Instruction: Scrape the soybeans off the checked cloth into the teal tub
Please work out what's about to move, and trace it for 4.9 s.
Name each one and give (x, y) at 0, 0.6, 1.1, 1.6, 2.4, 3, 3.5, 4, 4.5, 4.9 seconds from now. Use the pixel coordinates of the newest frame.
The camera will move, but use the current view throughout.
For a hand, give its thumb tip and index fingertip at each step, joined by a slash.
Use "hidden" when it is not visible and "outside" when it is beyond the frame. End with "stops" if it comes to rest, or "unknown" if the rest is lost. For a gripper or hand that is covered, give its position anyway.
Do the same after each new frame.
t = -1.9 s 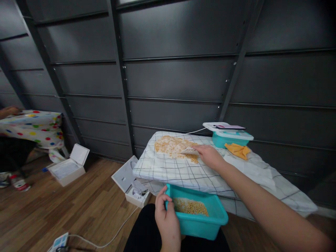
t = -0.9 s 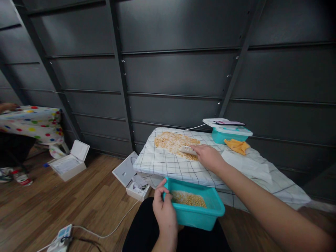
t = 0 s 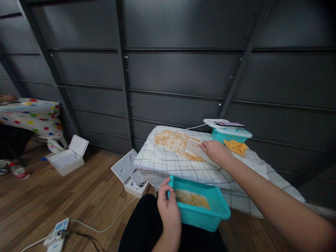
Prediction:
left hand: (172, 192)/(173, 193) (169, 193)/(170, 194) (167, 193)/(165, 191) (166, 193)/(163, 190) (168, 188)/(166, 186) (172, 190)/(172, 189) (172, 190)/(172, 190) (173, 191)/(173, 191) (173, 192)/(174, 191) (173, 192)/(169, 187)
right hand: (200, 145)/(203, 149) (197, 145)/(201, 150) (199, 143)/(200, 146) (194, 154)/(192, 156) (201, 166)/(195, 165) (213, 172)/(202, 172) (218, 164)/(207, 162) (214, 164)/(207, 161) (202, 172)/(199, 169) (200, 176)/(198, 174)

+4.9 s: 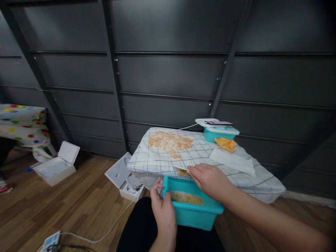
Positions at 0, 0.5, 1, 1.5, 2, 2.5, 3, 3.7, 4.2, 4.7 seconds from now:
left hand: (167, 193)/(163, 188) (167, 195)/(165, 190) (165, 196)/(164, 195) (159, 194)/(158, 195) (156, 194)/(154, 195) stops
right hand: (192, 174)/(190, 173) (190, 177)/(188, 177) (190, 171)/(183, 169) (184, 178)/(176, 176) (193, 170)/(184, 167) (186, 159)/(179, 157) (192, 166)/(185, 166) (201, 153)/(194, 150) (185, 155)/(188, 159) (177, 163)/(180, 167)

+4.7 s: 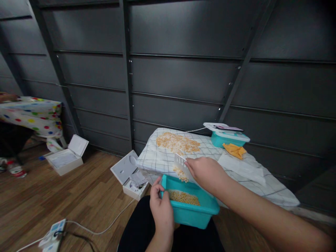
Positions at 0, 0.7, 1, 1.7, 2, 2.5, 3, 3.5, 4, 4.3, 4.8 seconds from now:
loose yellow soybeans: (177, 143) (176, 144) (176, 144) (176, 144) (176, 144) (176, 144) (176, 144) (176, 144) (176, 144) (176, 144) (170, 139)
right hand: (188, 163)/(190, 167) (180, 167)/(174, 164) (192, 181)/(184, 179) (193, 164)/(185, 162) (183, 162)/(177, 160) (190, 170)/(182, 169) (194, 164)/(187, 161) (200, 179)/(190, 175) (202, 160)/(196, 156) (190, 142)/(185, 139) (179, 143)/(175, 141)

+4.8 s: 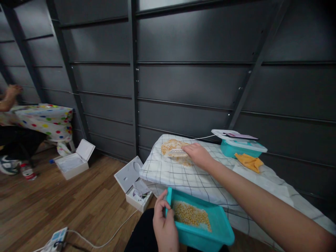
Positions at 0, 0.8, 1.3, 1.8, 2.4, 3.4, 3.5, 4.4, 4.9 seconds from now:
loose yellow soybeans: (176, 150) (180, 151) (185, 151) (190, 152) (191, 153) (182, 151) (182, 151) (184, 152) (181, 149)
left hand: (169, 210)/(169, 211) (170, 208)/(170, 211) (170, 207)/(169, 209) (170, 205)/(169, 208) (172, 205)/(171, 206) (172, 205)/(172, 206) (173, 205)/(172, 206) (178, 202)/(176, 203) (173, 202)/(170, 203)
right hand: (186, 153)/(181, 150) (186, 154)/(182, 153) (189, 157)/(185, 158) (197, 164)/(197, 169) (205, 169)/(201, 172) (196, 159)/(186, 160) (197, 159)/(187, 161) (200, 161)/(192, 164) (211, 152)/(200, 149)

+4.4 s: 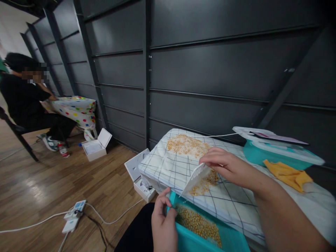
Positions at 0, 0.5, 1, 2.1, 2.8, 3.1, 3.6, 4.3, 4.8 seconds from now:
loose yellow soybeans: (189, 149) (185, 146) (185, 146) (186, 148) (186, 150) (185, 150) (182, 151) (185, 147) (187, 152)
left hand: (172, 208)/(170, 209) (167, 207)/(163, 207) (166, 211)/(163, 212) (163, 214)/(160, 215) (163, 213)/(161, 217) (163, 215)/(162, 216) (163, 215)/(161, 219) (162, 213)/(160, 215) (162, 212)/(159, 215)
right hand: (207, 164)/(197, 166) (226, 155)/(211, 149) (222, 162)/(212, 155) (208, 165)/(207, 167) (203, 168)/(205, 173) (205, 167)/(207, 173) (199, 177)/(201, 181) (197, 165)/(187, 158) (205, 188)/(190, 177)

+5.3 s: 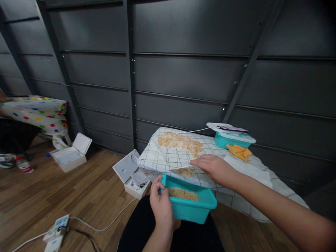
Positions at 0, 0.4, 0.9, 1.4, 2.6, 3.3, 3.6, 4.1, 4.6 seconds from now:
right hand: (201, 166)/(190, 164) (208, 168)/(196, 167) (209, 155)/(198, 151) (204, 165)/(194, 158) (203, 156)/(194, 151) (197, 182)/(184, 173) (201, 167)/(190, 160) (202, 147)/(195, 143) (200, 152)/(193, 147)

